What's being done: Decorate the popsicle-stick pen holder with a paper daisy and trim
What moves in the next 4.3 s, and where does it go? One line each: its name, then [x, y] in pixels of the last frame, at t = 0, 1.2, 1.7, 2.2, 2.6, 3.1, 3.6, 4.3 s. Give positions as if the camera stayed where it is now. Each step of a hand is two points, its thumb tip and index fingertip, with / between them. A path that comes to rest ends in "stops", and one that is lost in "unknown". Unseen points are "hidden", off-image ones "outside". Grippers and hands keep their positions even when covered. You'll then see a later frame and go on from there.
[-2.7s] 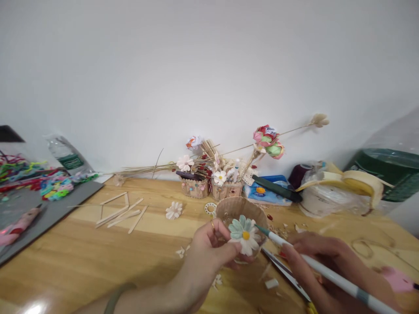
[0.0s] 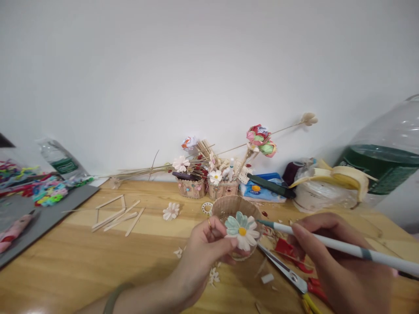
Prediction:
white brush marker with teal tip: [337, 246] [330, 259] [326, 264] [321, 264] [324, 262] [325, 261] [327, 260] [332, 260]
right hand: [286, 223]/[294, 238] [286, 233]/[296, 243] [288, 231]/[292, 237] [282, 238]/[289, 248] [282, 237]/[289, 248] [274, 239]/[281, 246] [282, 233]/[290, 243] [291, 237]/[299, 246]

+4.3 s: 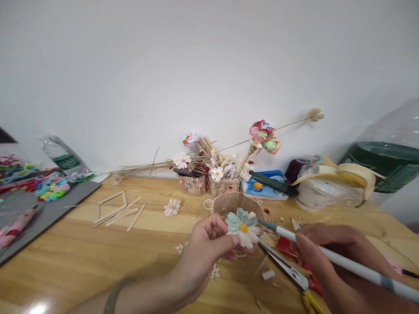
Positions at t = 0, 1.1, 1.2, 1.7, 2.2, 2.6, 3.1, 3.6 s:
white brush marker with teal tip: [338, 259] [338, 257] [336, 263] [341, 264] [340, 260] [341, 254] [344, 254] [307, 254]
right hand: [294, 234]/[303, 244] [299, 233]/[307, 246] [297, 236]/[305, 249] [300, 235]/[308, 248] [299, 230]/[306, 243] [299, 231]/[307, 244] [302, 227]/[309, 236] [259, 243]/[266, 238]

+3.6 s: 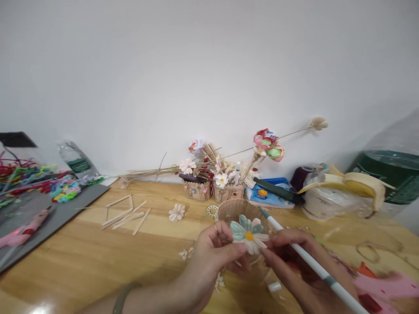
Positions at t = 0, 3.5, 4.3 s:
white and teal paper daisy: [249, 236] [256, 248] [257, 252]
white brush marker with teal tip: [313, 264] hidden [358, 280]
left hand: [249, 243]/[233, 243] [250, 252]/[239, 249] [250, 252]/[242, 248]

